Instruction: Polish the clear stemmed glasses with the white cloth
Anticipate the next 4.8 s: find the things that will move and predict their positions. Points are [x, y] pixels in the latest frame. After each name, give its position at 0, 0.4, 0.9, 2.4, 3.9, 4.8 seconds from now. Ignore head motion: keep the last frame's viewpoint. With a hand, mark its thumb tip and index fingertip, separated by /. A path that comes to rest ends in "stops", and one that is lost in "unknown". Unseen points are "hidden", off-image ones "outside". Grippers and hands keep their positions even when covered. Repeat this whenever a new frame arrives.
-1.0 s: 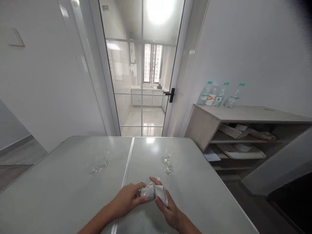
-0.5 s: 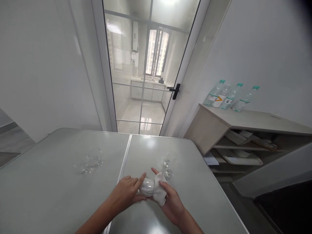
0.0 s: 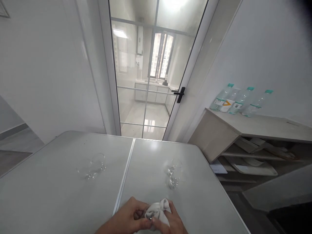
white cloth: [160, 211] [163, 213] [164, 228] [149, 201] [163, 206] [154, 203]
clear stemmed glass: [148, 214] [151, 208] [153, 230] [147, 200] [154, 217] [148, 196]
left hand: [153, 225]/[149, 226] [149, 225]/[148, 200] outside [140, 226]/[142, 229] [155, 227]/outside [148, 202]/[144, 212]
right hand: outside/[153, 212] [164, 202]/[160, 193] [165, 232]/[156, 211] [150, 225]/[144, 214] [169, 204]/[158, 197] [151, 199]/[150, 194]

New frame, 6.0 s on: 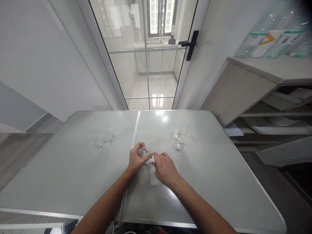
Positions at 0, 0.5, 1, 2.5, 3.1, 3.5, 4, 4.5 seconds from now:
white cloth: [153, 172] [151, 166] [157, 148] [158, 169] [156, 174] [161, 164] [151, 161] [153, 182]
clear stemmed glass: [145, 153] [144, 155] [143, 153] [143, 154] [145, 158] [145, 154] [147, 155] [146, 163]
left hand: [150, 155]/[145, 149] [144, 152]/[144, 148] [143, 154]/[136, 148] [138, 156]/[136, 147] [144, 149]/[146, 150] [141, 152]/[140, 148] [146, 154]/[144, 150] [142, 157]/[147, 155]
right hand: [153, 164]/[151, 162] [156, 154]/[153, 154] [165, 148]/[160, 146] [160, 158]/[158, 155] [157, 174]/[148, 173] [160, 153]/[158, 153] [154, 168]/[149, 149] [152, 166]/[151, 168]

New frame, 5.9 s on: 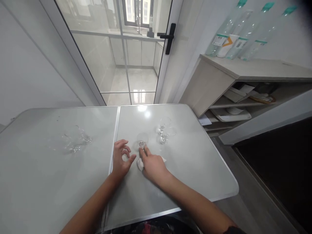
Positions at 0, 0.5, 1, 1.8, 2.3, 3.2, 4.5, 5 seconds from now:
white cloth: [141, 164] [146, 146] [145, 146] [140, 150] [138, 150] [131, 155] [139, 155] [140, 161]
clear stemmed glass: [141, 143] [150, 133] stops
clear stemmed glass: [66, 147] [66, 147] [66, 147] [66, 147] [66, 147] [94, 155] [129, 155] [127, 157]
right hand: [146, 164]/[141, 148] [151, 149]/[150, 133] [151, 151]/[148, 134] [150, 138]/[140, 140] [149, 139]/[143, 138] [140, 148]/[136, 146] [135, 159]/[136, 149] [137, 169]/[133, 151]

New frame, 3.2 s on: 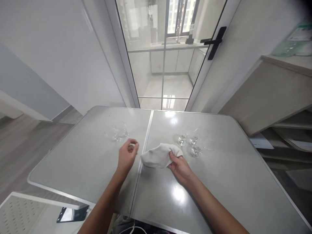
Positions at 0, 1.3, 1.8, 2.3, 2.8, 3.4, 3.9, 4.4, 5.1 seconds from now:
white cloth: [160, 156] [169, 158] [170, 165] [165, 160] [176, 164] [177, 153] [176, 152] [174, 151] [170, 161]
clear stemmed glass: [131, 147] [159, 155] [159, 157] [161, 160] [168, 160] [165, 157] [166, 153] [161, 153] [161, 156]
left hand: [137, 146]/[136, 146] [160, 156]/[163, 144] [161, 160]/[166, 151] [161, 164]/[164, 150] [165, 161]/[166, 159] [165, 159]/[164, 154] [163, 157]/[158, 151] [154, 146]/[152, 150] [154, 145]/[153, 152]
right hand: [170, 152]/[166, 149] [165, 161]/[166, 152] [166, 171]/[164, 154] [165, 162]/[165, 143] [172, 163]/[168, 149] [174, 153]/[171, 144] unknown

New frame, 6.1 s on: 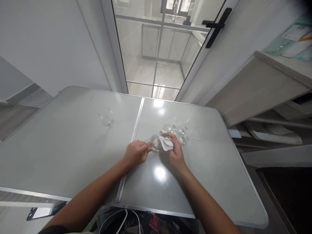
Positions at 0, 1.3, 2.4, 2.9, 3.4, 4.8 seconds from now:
white cloth: [166, 141] [175, 144] [160, 148] [164, 138] [157, 148] [167, 139]
clear stemmed glass: [155, 145] [159, 148] [155, 149] [153, 137] [154, 148] [155, 140]
left hand: [153, 149]/[152, 149] [152, 149]/[144, 156] [149, 150]/[149, 155] [146, 140]/[147, 139] [148, 150]/[148, 155] [150, 146]/[150, 143]
right hand: [168, 147]/[164, 136] [173, 143]/[173, 138] [158, 153]/[153, 145] [167, 145]/[164, 132] [157, 152]/[152, 143] [172, 142]/[167, 131]

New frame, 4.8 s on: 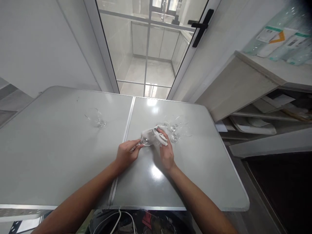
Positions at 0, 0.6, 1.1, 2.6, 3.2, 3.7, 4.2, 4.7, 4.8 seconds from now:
white cloth: [157, 136] [155, 141] [151, 145] [160, 140] [152, 141] [157, 142] [167, 138] [155, 141] [156, 141]
clear stemmed glass: [146, 139] [148, 143] [146, 147] [147, 138] [144, 144] [147, 144] [149, 142] stops
left hand: [141, 145]/[142, 142] [143, 148]/[144, 147] [139, 146]/[142, 146] [144, 145]/[141, 150] [143, 148]/[142, 150] [143, 149]/[142, 151] [143, 147]/[143, 147] [145, 150]/[144, 151] [146, 149]/[145, 153]
right hand: [162, 140]/[157, 129] [156, 141]/[151, 136] [153, 152]/[145, 144] [154, 145]/[155, 131] [147, 151]/[147, 135] [158, 145]/[154, 135] [164, 142]/[165, 133] [157, 142]/[152, 135] [159, 141]/[153, 137]

